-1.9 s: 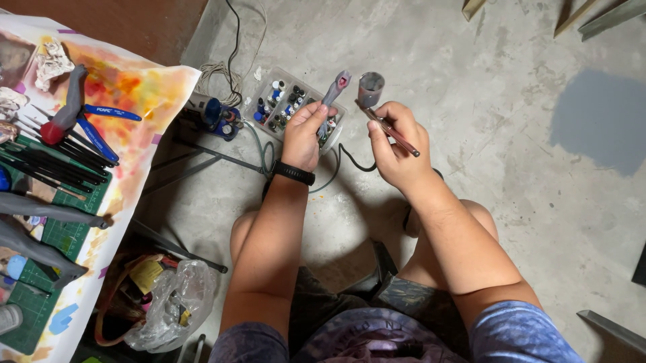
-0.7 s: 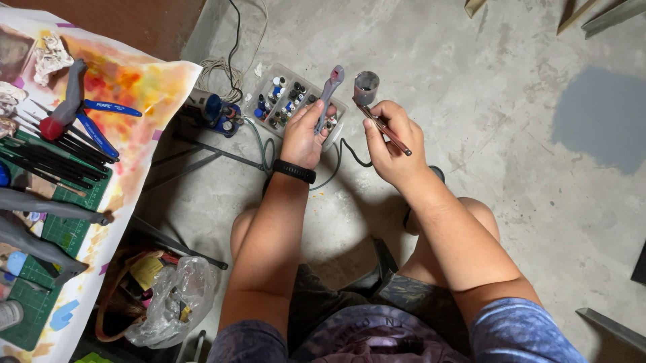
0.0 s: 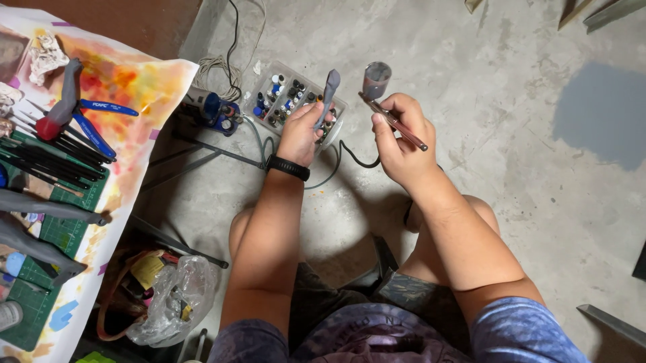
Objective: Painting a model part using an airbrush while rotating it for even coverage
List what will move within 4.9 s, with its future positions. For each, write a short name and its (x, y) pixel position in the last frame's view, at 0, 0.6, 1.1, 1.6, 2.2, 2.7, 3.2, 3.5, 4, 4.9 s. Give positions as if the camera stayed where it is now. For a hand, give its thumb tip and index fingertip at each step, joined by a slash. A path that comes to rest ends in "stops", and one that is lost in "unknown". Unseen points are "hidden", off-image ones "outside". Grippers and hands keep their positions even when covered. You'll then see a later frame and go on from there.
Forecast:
red airbrush with paint cup: (386, 115) (387, 118) (379, 121) (394, 113) (396, 115) (391, 117) (377, 125) (376, 125) (375, 127) (392, 114)
left hand: (321, 104)/(330, 103) (320, 104)/(328, 108) (322, 104)/(331, 113) (327, 107)/(339, 111) (328, 110)/(341, 115) (327, 110)/(341, 116) (327, 106)/(334, 114) (329, 106)/(337, 110) (330, 106)/(337, 108) (324, 102)/(334, 103)
right hand: (379, 115)/(384, 108) (380, 118)/(385, 110) (373, 121)/(377, 114) (388, 112)/(393, 106) (389, 114)/(395, 108) (384, 117)/(390, 109) (368, 122)/(374, 115) (366, 123)/(372, 116) (365, 122)/(371, 116) (384, 113)/(390, 100)

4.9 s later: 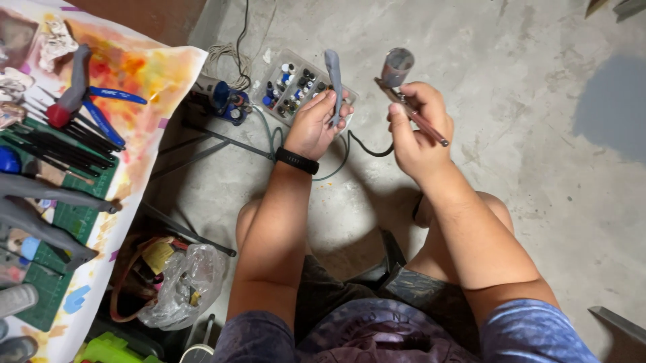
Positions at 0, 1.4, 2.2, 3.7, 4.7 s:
grey model arm part: (336, 85) (349, 88) (343, 83) (347, 80) (347, 79)
left hand: (334, 93)/(345, 94) (339, 91)/(347, 115) (330, 90)/(349, 98) stops
right hand: (397, 105)/(404, 91) (394, 110)/(402, 104) stops

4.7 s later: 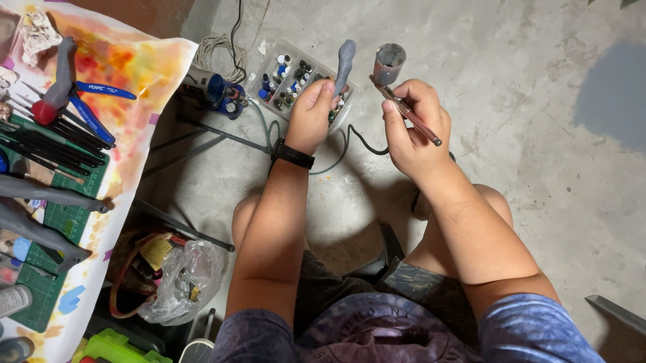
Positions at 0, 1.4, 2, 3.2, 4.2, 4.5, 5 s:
grey model arm part: (343, 71) (320, 58) (320, 57) (341, 67) (318, 67) (324, 68) (333, 71)
red airbrush with paint cup: (399, 105) (427, 88) (426, 91) (409, 100) (404, 102) (393, 106) (388, 108)
left hand: (331, 80)/(348, 89) (309, 82)/(327, 75) (307, 80)/(322, 73) (323, 88)/(341, 85) (305, 80)/(331, 81) (311, 81)/(334, 87) (319, 82)/(339, 92)
right hand: (390, 100)/(397, 95) (420, 86)/(428, 72) (418, 88)/(427, 75) (402, 98)/(412, 91) (396, 99)/(403, 86) (385, 104)/(389, 93) (380, 105)/(388, 99)

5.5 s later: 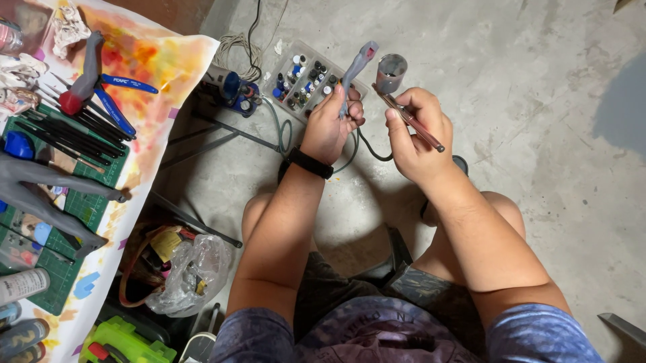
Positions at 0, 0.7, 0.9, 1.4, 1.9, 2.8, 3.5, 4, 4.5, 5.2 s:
red airbrush with paint cup: (402, 112) (400, 112) (406, 109) (406, 108) (406, 108) (425, 98) (410, 105) (406, 108) (403, 112) (393, 118)
right hand: (393, 108)/(401, 103) (392, 109)/(399, 103) (398, 104)/(406, 99) (399, 106)/(406, 99) (398, 104)/(406, 98) (418, 96)/(425, 82) (402, 104)/(406, 91) (399, 107)/(402, 96) (394, 111)/(399, 102) (385, 116)/(392, 111)

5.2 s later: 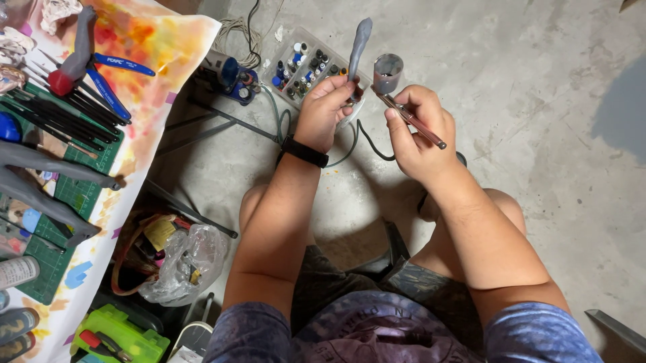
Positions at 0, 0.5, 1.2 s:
red airbrush with paint cup: (402, 111) (420, 97) (415, 99)
left hand: (352, 85)/(355, 80) (354, 86)/(358, 82) (343, 84)/(335, 75)
right hand: (393, 108)/(401, 103) (412, 97)/(420, 90) (409, 98)/(414, 83)

